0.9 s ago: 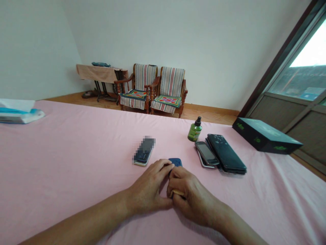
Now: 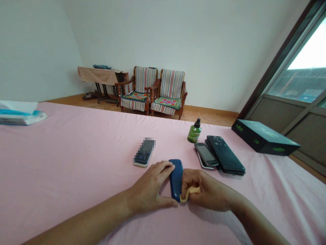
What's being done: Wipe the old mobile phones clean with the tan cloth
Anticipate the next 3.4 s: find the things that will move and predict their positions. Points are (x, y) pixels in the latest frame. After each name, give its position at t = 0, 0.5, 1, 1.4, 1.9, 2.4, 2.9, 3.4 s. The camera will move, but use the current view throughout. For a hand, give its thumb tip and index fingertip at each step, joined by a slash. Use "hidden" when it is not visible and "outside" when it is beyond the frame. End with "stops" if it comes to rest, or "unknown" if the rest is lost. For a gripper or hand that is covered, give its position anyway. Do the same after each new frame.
blue keypad phone: (176, 180) (178, 179) (170, 174) (169, 174) (169, 178) (170, 181) (171, 178) (195, 150)
tan cloth: (190, 193) (194, 188) (188, 189) (183, 186) (190, 179) (191, 177) (201, 190) (231, 188)
left hand: (178, 210)/(180, 168) (179, 210)/(179, 173) (172, 187)/(181, 162) (173, 190)/(180, 163) (174, 192)/(173, 170) (169, 215)/(176, 162) (168, 205)/(182, 160) (204, 164)/(195, 136)
right hand: (194, 198)/(185, 203) (186, 178)/(180, 178) (182, 177)/(176, 177) (181, 180)/(173, 179) (187, 167)/(181, 167) (187, 166)/(181, 166) (197, 177)/(191, 176) (227, 171)/(222, 170)

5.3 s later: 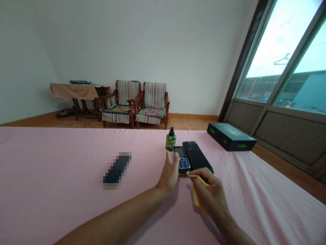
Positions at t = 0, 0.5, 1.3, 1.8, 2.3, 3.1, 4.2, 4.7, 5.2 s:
black keypad phone: (117, 169) (117, 169) (121, 164) (130, 169) (148, 196) (153, 201) stops
tan cloth: (197, 190) (191, 190) (188, 191) (189, 191) (188, 191) (163, 178) (169, 211) (161, 181) (156, 180)
left hand: (176, 151)/(175, 145) (152, 205)/(160, 205) (120, 169)/(116, 154) (129, 175)/(128, 158) (154, 210)/(153, 172) (150, 233)/(153, 178) (150, 236)/(152, 178) (150, 236)/(151, 182) (152, 234)/(151, 182)
right hand: (194, 177)/(189, 177) (189, 182)/(184, 180) (186, 186)/(180, 185) (185, 185)/(181, 186) (184, 185)/(181, 187) (162, 179)/(155, 181) (168, 211)/(159, 215) (162, 181)/(156, 185) (158, 181)/(151, 184)

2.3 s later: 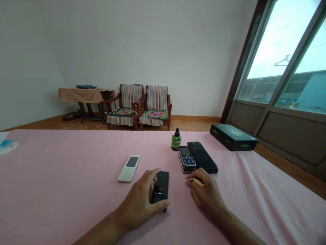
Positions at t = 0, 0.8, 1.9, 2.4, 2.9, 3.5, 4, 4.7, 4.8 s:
tan cloth: (195, 186) (171, 175) (179, 202) (170, 177) (166, 176) (165, 176) (160, 181) (167, 201) (173, 191)
left hand: (166, 201)/(163, 168) (163, 221)/(162, 174) (164, 224)/(162, 175) (164, 223)/(161, 178) (165, 223)/(161, 178) stops
right hand: (191, 181)/(189, 183) (171, 176)/(164, 177) (178, 203)/(171, 205) (171, 178)/(165, 181) (167, 177)/(161, 180) (167, 176)/(160, 180) (163, 182)/(155, 186) (169, 201)/(163, 208) (174, 194)/(166, 197)

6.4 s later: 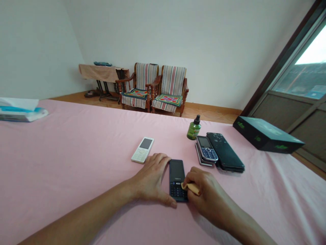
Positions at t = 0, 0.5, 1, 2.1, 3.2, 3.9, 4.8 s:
tan cloth: (191, 188) (176, 188) (177, 189) (188, 175) (179, 189) (179, 162) (195, 183)
right hand: (194, 190)/(185, 191) (180, 192)/(173, 197) (180, 192)/(175, 202) (188, 173)/(179, 174) (179, 188)/(168, 192) (178, 162)/(172, 164) (193, 180)/(185, 182)

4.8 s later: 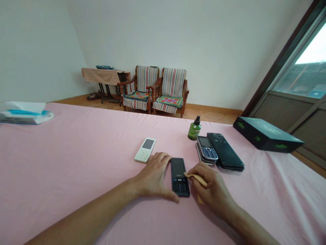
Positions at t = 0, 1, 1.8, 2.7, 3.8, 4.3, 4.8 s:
tan cloth: (197, 181) (190, 186) (192, 183) (194, 181) (192, 188) (198, 182) (192, 183)
left hand: (180, 203)/(176, 162) (180, 203)/(176, 161) (181, 203)/(176, 161) (181, 202)/(176, 161) (180, 203)/(176, 161) (181, 202)/(177, 156) (183, 181)/(183, 182)
right hand: (194, 179)/(187, 180) (190, 187)/(183, 189) (192, 184)/(185, 184) (193, 182)/(186, 184) (191, 183)/(185, 187) (192, 167)/(188, 172) (188, 185)/(184, 181)

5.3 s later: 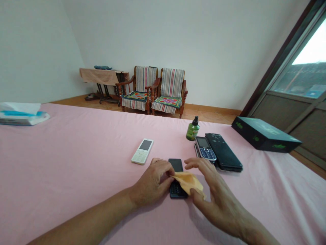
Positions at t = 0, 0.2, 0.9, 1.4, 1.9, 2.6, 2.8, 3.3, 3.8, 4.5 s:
tan cloth: (189, 182) (185, 188) (190, 190) (191, 189) (193, 193) (192, 184) (194, 184) (189, 188) (186, 188) (182, 183)
left hand: (174, 177)/(174, 181) (172, 178)/(175, 180) (180, 187)/(180, 189) (179, 181)/(178, 184) (180, 184)/(178, 187) (176, 176)/(175, 176) (177, 185)/(172, 156) (177, 206)/(176, 160) stops
right hand: (197, 189)/(189, 171) (178, 197)/(177, 183) (188, 193)/(188, 191) (179, 188)/(181, 188) (179, 186)/(182, 187) (183, 180)/(183, 187) (186, 182)/(186, 189) (182, 188)/(180, 198) (183, 189)/(188, 203) (179, 184)/(178, 194)

